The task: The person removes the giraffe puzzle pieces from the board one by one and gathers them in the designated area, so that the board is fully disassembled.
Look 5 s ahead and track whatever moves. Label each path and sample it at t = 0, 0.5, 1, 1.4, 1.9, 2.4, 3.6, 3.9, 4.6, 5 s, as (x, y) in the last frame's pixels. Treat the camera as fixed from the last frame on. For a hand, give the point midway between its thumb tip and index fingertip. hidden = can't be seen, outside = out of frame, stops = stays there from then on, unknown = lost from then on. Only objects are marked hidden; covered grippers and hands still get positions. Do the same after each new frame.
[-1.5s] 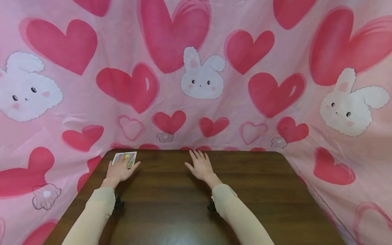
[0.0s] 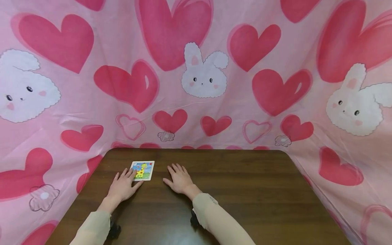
giraffe puzzle board: (141, 171) (154, 178) (162, 180) (165, 182) stops
blue puzzle piece with red spot: (149, 165) (163, 171) (170, 174) (173, 175) stops
blue and yellow giraffe head puzzle piece: (144, 165) (157, 172) (164, 174) stops
blue sky corner puzzle piece: (137, 165) (149, 172) (156, 174) (159, 175) stops
blue puzzle piece with yellow tab: (148, 171) (161, 178) (169, 180) (172, 182) hidden hidden hidden hidden hidden hidden
left hand: (137, 178) (150, 186) (155, 186) (158, 187) (158, 186) (158, 187) (162, 184) stops

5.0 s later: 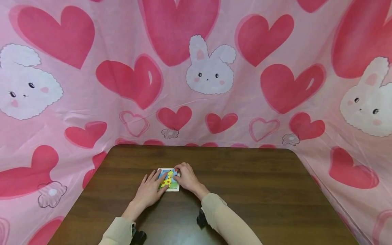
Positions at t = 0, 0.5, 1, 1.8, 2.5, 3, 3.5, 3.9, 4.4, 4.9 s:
blue puzzle piece with red spot: (177, 172) (182, 168) (187, 163) (224, 164) (233, 164) stops
right hand: (172, 175) (171, 175) (186, 166) (224, 167) (233, 167) (232, 162) (201, 162) (180, 170) (172, 176) (171, 176)

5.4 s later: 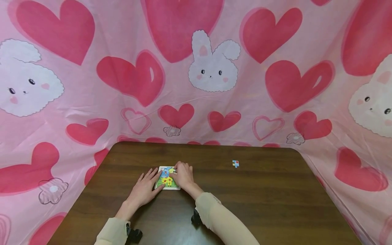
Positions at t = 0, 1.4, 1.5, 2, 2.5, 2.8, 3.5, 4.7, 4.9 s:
blue and yellow giraffe head puzzle piece: (171, 170) (170, 172) (170, 172) (178, 164) (198, 158) (203, 165) (210, 164) (216, 162) (216, 162)
right hand: (171, 174) (167, 176) (168, 175) (179, 168) (199, 162) (209, 162) (211, 167) (177, 168) (169, 170)

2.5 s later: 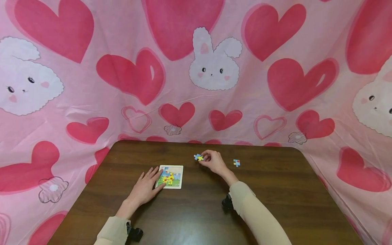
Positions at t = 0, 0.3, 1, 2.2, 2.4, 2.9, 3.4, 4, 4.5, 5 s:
blue and yellow giraffe head puzzle piece: (198, 157) (204, 164) (211, 163) (217, 161) stops
right hand: (199, 161) (209, 161) (212, 166) (178, 167) (169, 169) (165, 170) stops

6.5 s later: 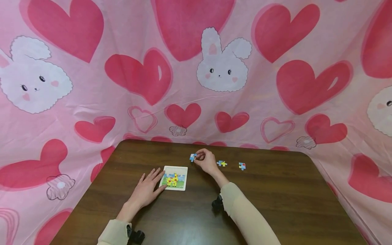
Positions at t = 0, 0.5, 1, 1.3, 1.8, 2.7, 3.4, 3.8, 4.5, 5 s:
blue sky corner puzzle piece: (193, 157) (202, 158) stops
right hand: (195, 159) (203, 159) (205, 160) (205, 161) (205, 163) (181, 180) (180, 180) (181, 181) (182, 180) (177, 179)

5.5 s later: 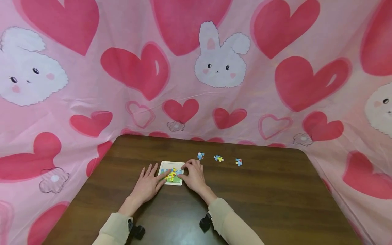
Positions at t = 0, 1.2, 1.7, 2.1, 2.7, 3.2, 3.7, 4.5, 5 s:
blue puzzle piece with yellow tab: (179, 172) (180, 173) (178, 173) (178, 173) (189, 167) (217, 164) (237, 169) (240, 177) hidden
right hand: (178, 174) (176, 176) (175, 176) (175, 176) (188, 170) (218, 166) (239, 172) (241, 181) (232, 174)

